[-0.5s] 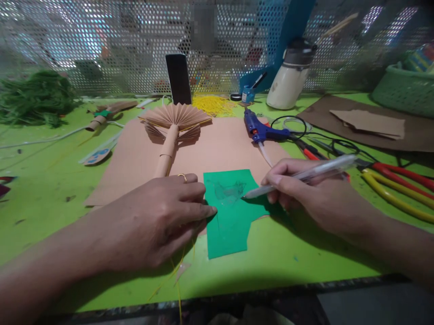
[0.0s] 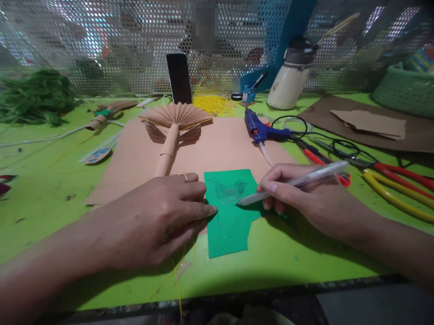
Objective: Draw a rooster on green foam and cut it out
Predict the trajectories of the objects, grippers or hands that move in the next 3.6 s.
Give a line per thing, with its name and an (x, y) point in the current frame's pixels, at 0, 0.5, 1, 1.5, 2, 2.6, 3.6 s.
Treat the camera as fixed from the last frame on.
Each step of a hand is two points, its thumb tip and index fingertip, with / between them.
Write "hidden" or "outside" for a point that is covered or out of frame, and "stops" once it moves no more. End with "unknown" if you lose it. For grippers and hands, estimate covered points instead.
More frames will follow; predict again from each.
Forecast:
silver-white pen: (293, 184) (299, 179) (302, 173) (305, 171) (304, 171) (297, 177) (293, 171)
right hand: (259, 184)/(265, 201) (264, 179)/(269, 196) (265, 171)/(269, 187) (268, 167)/(268, 181) (268, 166)/(270, 182) (263, 173)/(267, 190) (261, 167)/(257, 181)

